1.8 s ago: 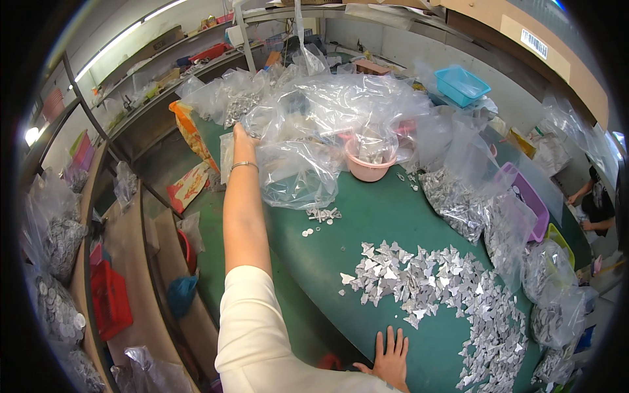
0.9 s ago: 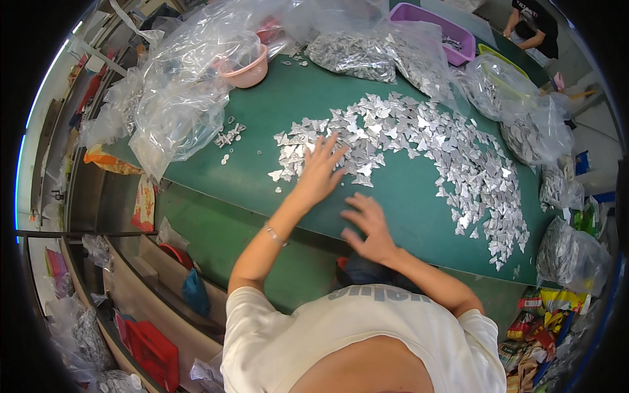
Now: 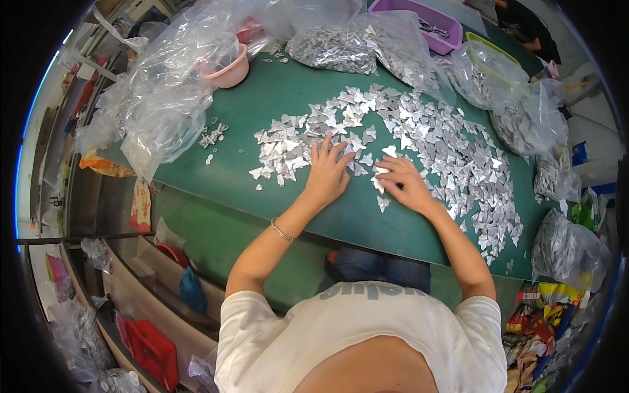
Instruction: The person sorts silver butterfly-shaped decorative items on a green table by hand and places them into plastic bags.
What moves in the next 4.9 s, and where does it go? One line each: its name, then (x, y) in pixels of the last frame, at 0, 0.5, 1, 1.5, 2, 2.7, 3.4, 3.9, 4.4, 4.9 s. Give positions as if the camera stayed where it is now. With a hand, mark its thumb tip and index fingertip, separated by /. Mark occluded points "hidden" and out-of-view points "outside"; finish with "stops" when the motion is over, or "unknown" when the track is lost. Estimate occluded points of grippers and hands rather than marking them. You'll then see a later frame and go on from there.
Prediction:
pile of silver butterfly pieces: (403, 133) (399, 136) (408, 143) (415, 144) (414, 149) (406, 150) (403, 151) (398, 151) (409, 155) (418, 156)
left hand: (342, 169)/(353, 154) (339, 168)/(351, 152) (335, 164)/(348, 151) (389, 212)/(403, 195) (364, 204)/(383, 196) (341, 193)/(355, 178) (357, 214)/(361, 200) (347, 200)/(347, 191) (347, 188)/(347, 183) (338, 172)/(339, 171)
right hand: (385, 178)/(381, 162) (378, 163)/(382, 136) (413, 202)/(415, 184) (426, 185)/(440, 168) (398, 217)/(404, 192) (422, 204)/(426, 189) (422, 199)/(427, 184) (418, 213)/(420, 208) (405, 234)/(408, 219) (407, 229)/(410, 219)

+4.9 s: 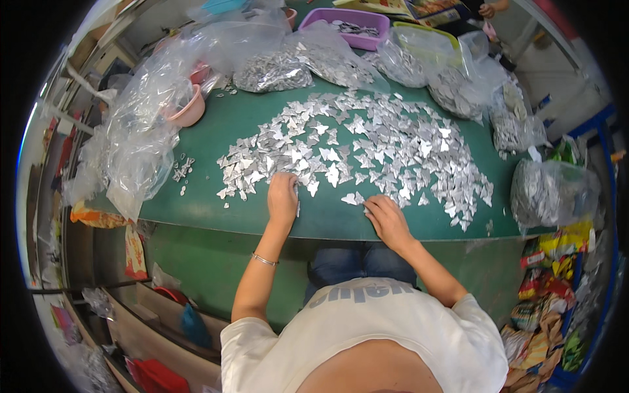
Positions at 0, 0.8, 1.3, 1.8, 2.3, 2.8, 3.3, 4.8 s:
pile of silver butterfly pieces: (364, 147) (364, 146) (364, 154) (364, 157) (375, 155) (377, 150) (379, 148) (390, 149)
handful of small gray metal pieces: hidden hidden (371, 208) (363, 232) (356, 253) hidden hidden hidden
left hand: (292, 180)/(293, 178) (311, 193)/(309, 184) (362, 206)/(364, 198) (359, 252)/(370, 256) (361, 238)/(372, 241) (379, 213)/(377, 203) (363, 183)/(364, 174) (417, 186)/(415, 181)
right hand: (368, 217)/(368, 206) (388, 182)/(395, 168) (382, 209)/(381, 195) (365, 234)/(364, 212) (380, 251)/(378, 238) (427, 189)/(447, 172) (459, 163)/(466, 149) (436, 210)/(435, 195)

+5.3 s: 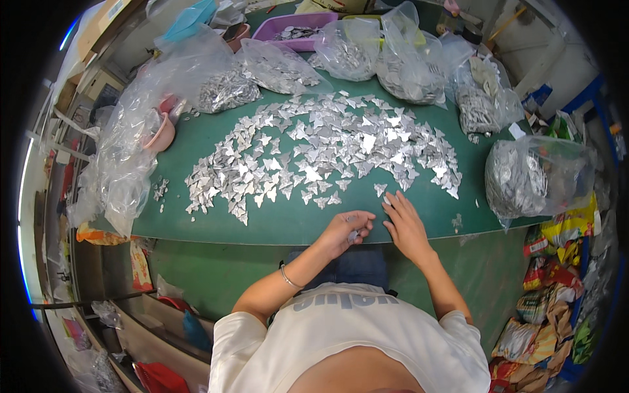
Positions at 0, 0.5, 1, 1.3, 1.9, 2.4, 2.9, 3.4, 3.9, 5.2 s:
handful of small gray metal pieces: (353, 234) (392, 210) (393, 212) (395, 211) hidden hidden (381, 203) (381, 209) (380, 215) (369, 220)
left hand: (366, 217)/(372, 218) (387, 218)/(387, 205) (391, 212)/(386, 207) (399, 220)/(393, 205) (403, 216)/(398, 201) (395, 211)/(394, 198) (386, 180)/(394, 189) (391, 220)/(391, 213) (384, 208)/(384, 204) (375, 202)/(383, 198)
right hand: (385, 225)/(384, 206) (424, 188)/(434, 169) (427, 172)/(436, 162) (428, 162)/(434, 157) (427, 174)/(426, 169) (417, 167)/(421, 166) (395, 190)/(392, 183) (384, 167)/(387, 147) (397, 191)/(395, 178) (376, 168)/(378, 144)

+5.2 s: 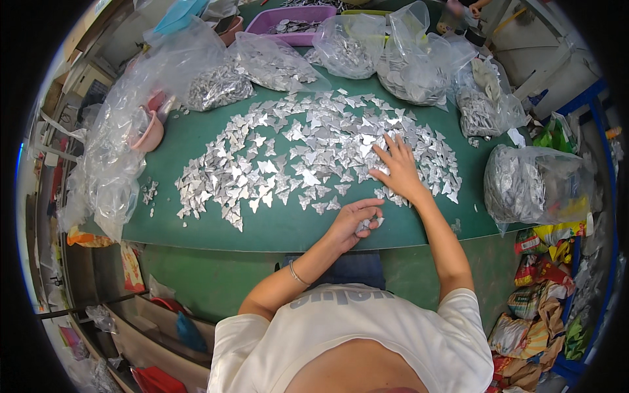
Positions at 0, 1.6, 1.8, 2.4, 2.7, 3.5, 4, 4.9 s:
pile of silver butterfly pieces: (324, 152) (315, 159) (316, 158) (314, 158) (313, 159) (308, 154) (309, 150) (302, 151)
handful of small gray metal pieces: (368, 225) (331, 234) (332, 239) (342, 222) (342, 231) (338, 231) (337, 228) (321, 231)
left hand: (374, 208)/(382, 202) (339, 211)/(348, 213) (342, 216)/(350, 215) (338, 201)/(352, 199) (344, 214)/(353, 207) (338, 205)/(350, 204) (339, 209)/(347, 202) (325, 209)/(335, 207)
right hand: (373, 171)/(376, 146) (377, 192)/(374, 172) (395, 174)/(395, 162) (355, 194)/(361, 190) (356, 186)/(360, 179) (374, 173)/(378, 171) (330, 176)/(323, 161) (318, 192)/(309, 171)

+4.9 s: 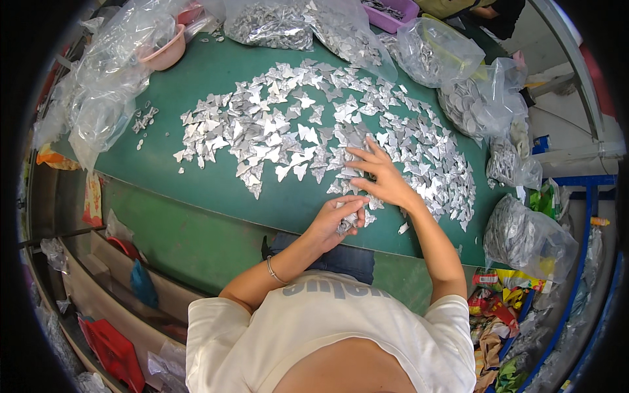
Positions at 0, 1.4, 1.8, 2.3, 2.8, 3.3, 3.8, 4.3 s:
handful of small gray metal pieces: (347, 221) (348, 215) (339, 204) (267, 202) (201, 196) (101, 144) (96, 116) hidden
left hand: (361, 201)/(368, 201) (347, 188)/(367, 195) (333, 180)/(348, 180) (259, 176)/(270, 171) (180, 184)/(189, 183) (88, 150)/(91, 144) (88, 115)/(93, 114) (94, 124)/(90, 120)
right hand: (354, 179)/(350, 153) (367, 133)/(373, 127) (358, 174)/(358, 167) (304, 177)/(303, 156) (268, 207)/(264, 184) (270, 206)/(265, 188) (267, 216)/(268, 191) (249, 224)/(258, 190)

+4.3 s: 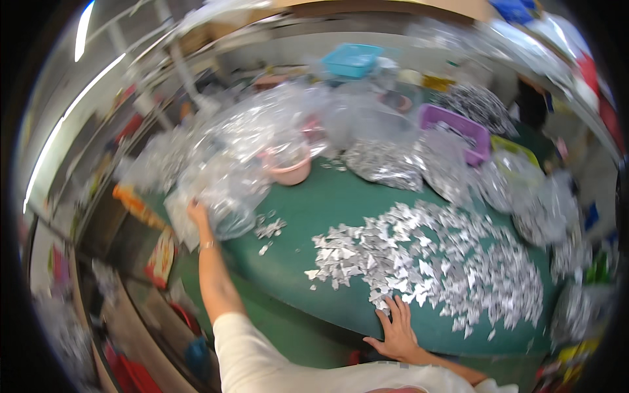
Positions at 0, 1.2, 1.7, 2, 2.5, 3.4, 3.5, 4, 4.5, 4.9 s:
pile of silver butterfly pieces: (432, 260) (440, 262) (446, 265) (444, 258) (456, 265) (452, 270) (450, 271) (452, 272) (451, 269) (464, 273)
left hand: (199, 202)/(194, 196) (372, 284)/(377, 268) (409, 276)/(410, 253) (475, 291)/(485, 270) (460, 302)/(476, 292) (481, 312)/(492, 300) (471, 312)/(480, 299) (492, 277)/(495, 269) (501, 279)/(502, 276) (495, 286)/(501, 292)
right hand: (366, 339)/(379, 312) (425, 315)/(427, 293) (490, 303)/(499, 285) (524, 287)/(538, 282) (476, 311)/(487, 294) (533, 299)/(530, 297) (533, 301)/(530, 297) (497, 295)/(499, 290) (518, 280)/(521, 278) (518, 277)/(518, 271)

